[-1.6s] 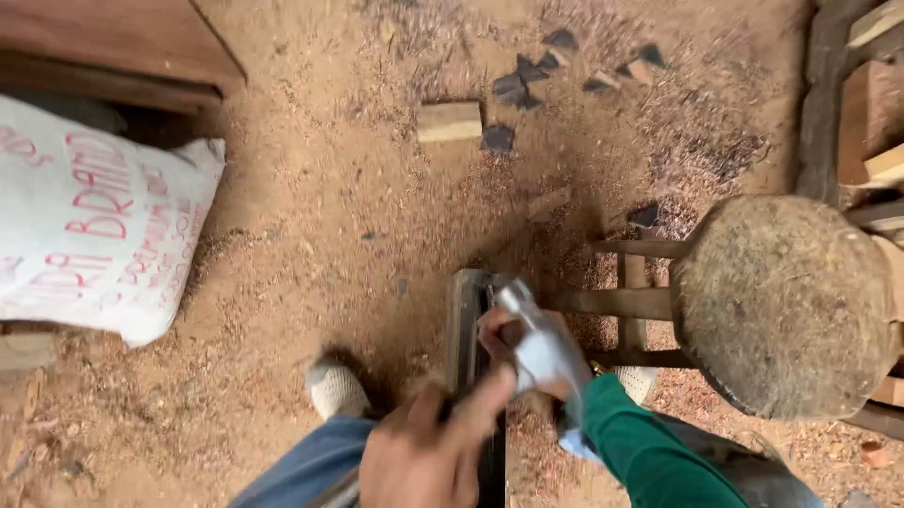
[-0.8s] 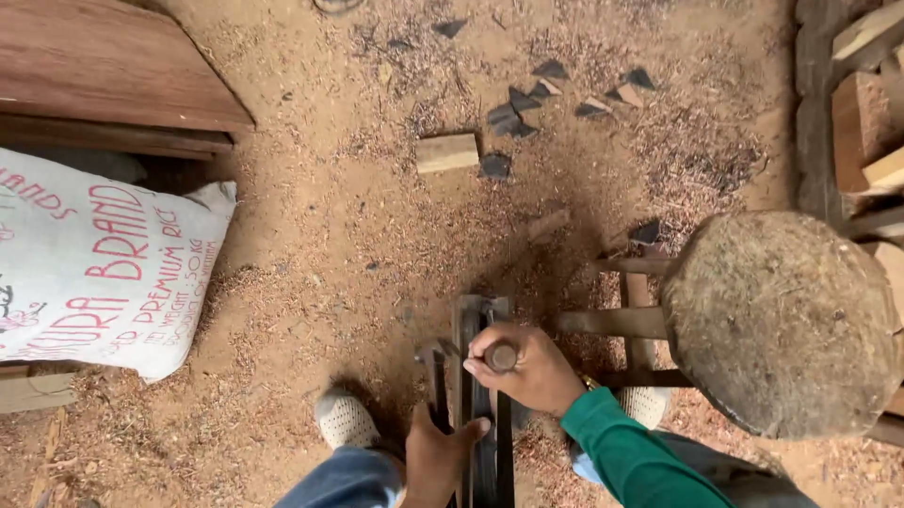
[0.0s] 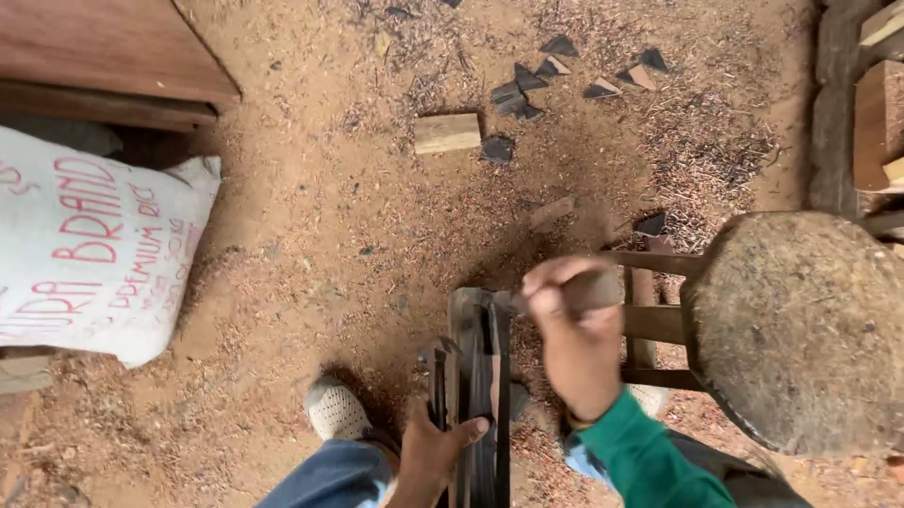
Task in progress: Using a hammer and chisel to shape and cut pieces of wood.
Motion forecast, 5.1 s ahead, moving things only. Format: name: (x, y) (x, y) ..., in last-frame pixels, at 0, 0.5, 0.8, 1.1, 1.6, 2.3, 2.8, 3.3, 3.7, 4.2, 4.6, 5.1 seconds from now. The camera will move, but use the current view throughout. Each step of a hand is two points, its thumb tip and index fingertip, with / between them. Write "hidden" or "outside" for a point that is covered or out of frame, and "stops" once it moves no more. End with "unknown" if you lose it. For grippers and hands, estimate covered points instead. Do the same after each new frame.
steel claw hammer: (439, 392) (408, 354) (398, 355) (447, 367) (510, 425) (522, 435) (507, 385) (439, 394) (448, 394) (446, 387) (422, 354) (526, 399)
wooden-handled chisel: (565, 295) (526, 334) (527, 344) (528, 347) hidden hidden hidden (512, 316) (535, 320) (531, 339) (528, 344) hidden
left hand: (484, 416)/(429, 406) (423, 379)/(418, 369) (410, 389)/(390, 359) (441, 403)/(413, 351) (478, 458)/(486, 426) (486, 480)/(472, 438) (484, 442)/(495, 395) (482, 413)/(437, 403) (487, 417)/(440, 407) (489, 412)/(456, 401) (429, 379)/(411, 355) (494, 456)/(482, 423)
right hand: (518, 305)/(540, 293) (489, 343)/(504, 345) (485, 351)/(502, 354) (483, 358)/(498, 356) (491, 356)/(484, 322) (494, 356)/(488, 332) (496, 340)/(481, 356) (475, 326)/(487, 333) (489, 327)/(497, 327) (484, 345)/(498, 354) (486, 343)/(503, 351) (481, 346)/(493, 343)

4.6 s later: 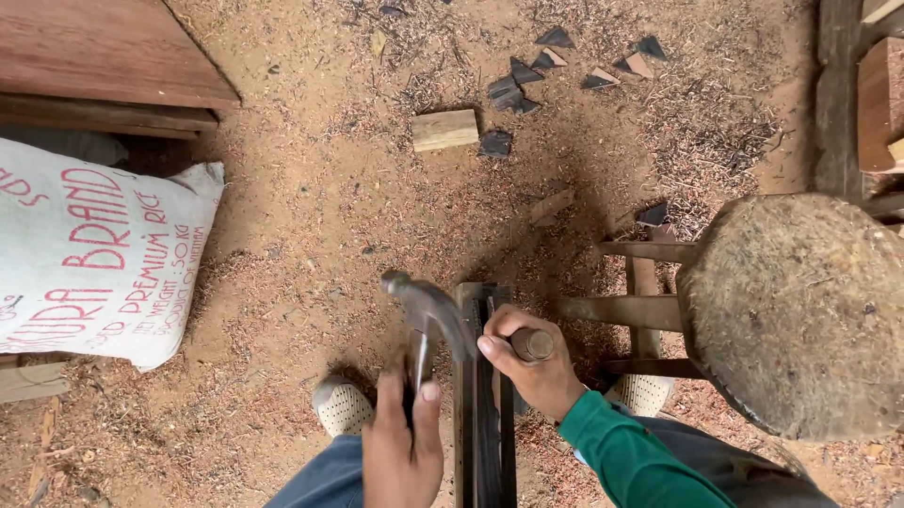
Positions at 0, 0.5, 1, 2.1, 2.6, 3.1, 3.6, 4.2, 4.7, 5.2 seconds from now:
steel claw hammer: (420, 356) (524, 400) (514, 386) (470, 385) (441, 372) (442, 370) (430, 391) (453, 404) (361, 357) (369, 376)
wooden-handled chisel: (527, 344) hidden hidden (603, 314) (557, 303) (539, 292) (500, 280) (512, 274) (601, 292) (569, 275)
black and tan pointed wood board: (494, 402) (494, 402) (494, 402) (498, 397) (485, 388) (490, 399) (474, 396) (489, 391) (497, 371) (497, 371)
left hand: (426, 381)/(409, 356) (492, 458)/(480, 425) (492, 443)/(499, 389) (510, 432)/(440, 399) (460, 398)/(437, 382) (458, 395)/(459, 390) (450, 405)/(433, 406) (479, 433)/(464, 438) (388, 384)/(382, 397) (392, 400)/(390, 405)
right hand: (484, 344)/(502, 351) (480, 346)/(492, 343) (500, 334)/(490, 338) (594, 278)/(597, 287) (528, 317)/(536, 290) (504, 311)/(501, 304) (470, 295)/(484, 290) (488, 285)/(498, 278) (559, 292)/(565, 305) (516, 282)/(534, 293)

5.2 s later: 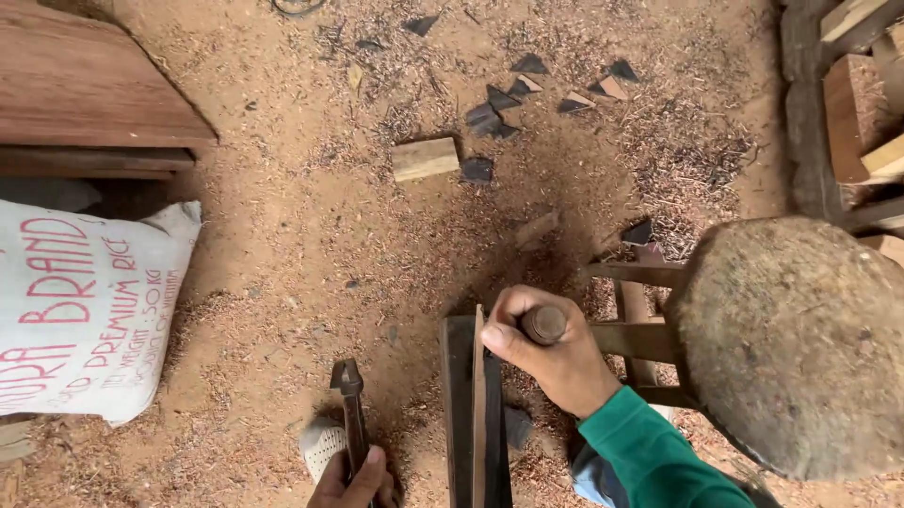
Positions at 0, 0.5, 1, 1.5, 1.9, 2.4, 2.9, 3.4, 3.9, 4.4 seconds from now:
wooden-handled chisel: (540, 325) (523, 325) (516, 324) (529, 316) stops
right hand: (487, 335)/(506, 343) (471, 335)/(493, 340) (469, 336)/(488, 340) (478, 323)/(501, 332) (484, 313)/(503, 319) (483, 318)/(498, 325) stops

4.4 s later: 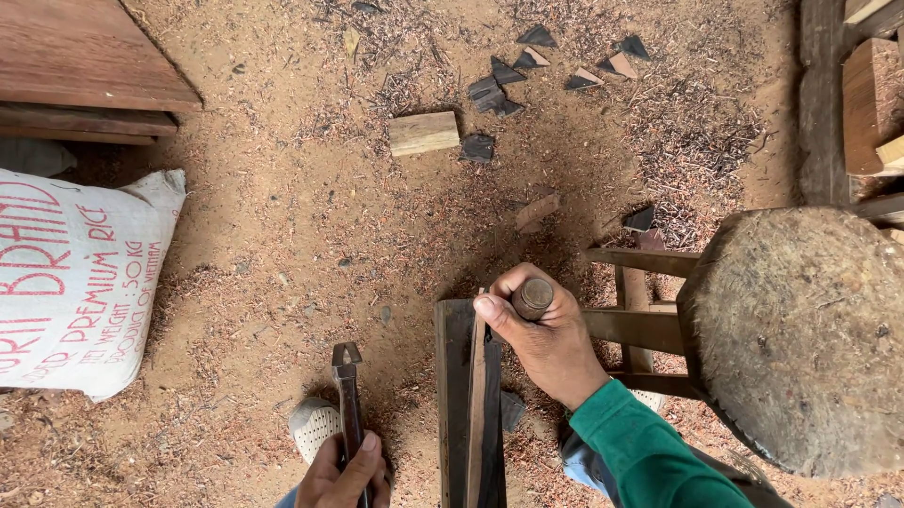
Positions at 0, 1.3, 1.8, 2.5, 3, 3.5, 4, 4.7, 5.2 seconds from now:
steel claw hammer: (350, 408) (468, 408) (520, 457) (519, 406) (513, 455) (498, 380) (506, 386) (511, 384) (497, 381)
left hand: (369, 429)/(373, 446) (439, 476)/(429, 419) (476, 485)/(483, 418) (487, 492)/(493, 426) (489, 488)/(483, 418) (474, 477)/(477, 392) (477, 453)/(489, 370) (481, 474)/(480, 421) (468, 443)/(473, 377)
right hand: (481, 304)/(499, 312) (506, 373)/(495, 327) (506, 367)/(489, 335) (512, 367)/(492, 341) (506, 344)/(484, 316) (507, 345)/(481, 313) (505, 352)/(485, 323) (511, 333)/(491, 296) (498, 328)/(489, 305)

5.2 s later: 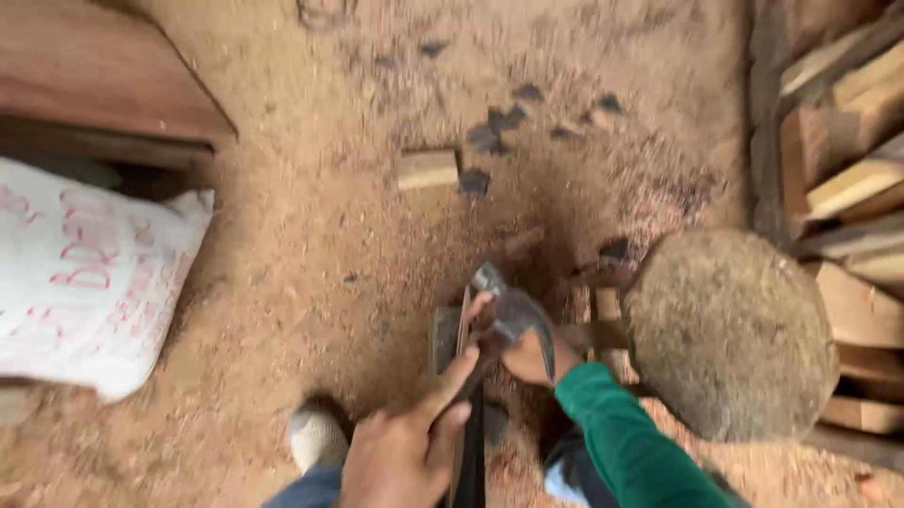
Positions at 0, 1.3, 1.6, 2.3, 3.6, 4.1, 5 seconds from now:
steel claw hammer: (484, 353) (466, 412) (476, 422) (490, 440) (415, 420) (379, 336) (377, 353)
wooden-handled chisel: hidden (504, 302) (494, 299) (488, 280) (554, 254) (536, 258) (522, 294)
black and tan pointed wood board: (472, 409) (474, 395) (467, 399) (472, 388) (475, 381) stops
left hand: (459, 402)/(465, 348) (493, 478)/(444, 444) (486, 474)/(445, 436) (467, 469)/(460, 465) (422, 465)/(388, 432) (399, 359)/(396, 376) (398, 374)/(392, 390)
right hand: (490, 327)/(482, 307) (484, 331)/(483, 314) (476, 317)/(487, 291) (466, 228)/(478, 247) (537, 269)/(545, 249) (505, 276)/(507, 265) (483, 291)/(501, 306)

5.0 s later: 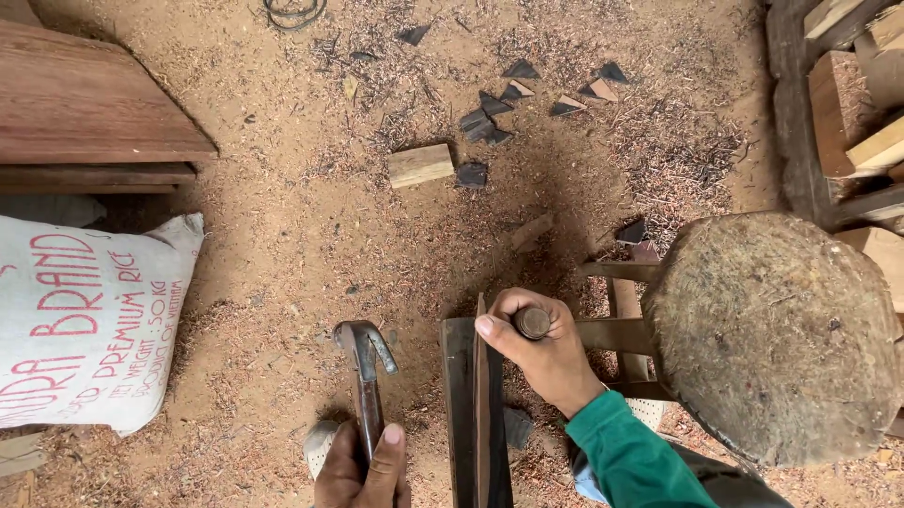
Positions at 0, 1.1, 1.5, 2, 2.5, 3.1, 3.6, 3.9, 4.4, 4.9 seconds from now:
steel claw hammer: (369, 398) (375, 398) (377, 399) (377, 399) (378, 399) (384, 399) (445, 405) (493, 382) (484, 385) (507, 399)
left hand: (394, 422)/(390, 438) (400, 426)/(396, 439) (401, 426)/(397, 440) (403, 427)/(396, 439) (404, 430)/(397, 440) (409, 427)/(403, 439) (440, 452)/(400, 388) (477, 455)/(485, 377) (476, 428)/(471, 356) (490, 476)/(500, 397)
right hand: (481, 323)/(505, 339) (479, 319)/(499, 335) (479, 319)/(498, 334) (476, 319)/(499, 335) (477, 320)/(499, 334) (470, 325)/(495, 339) (476, 333)/(487, 334) (467, 348)/(479, 341) (473, 343)/(479, 328) (468, 337)/(488, 333)

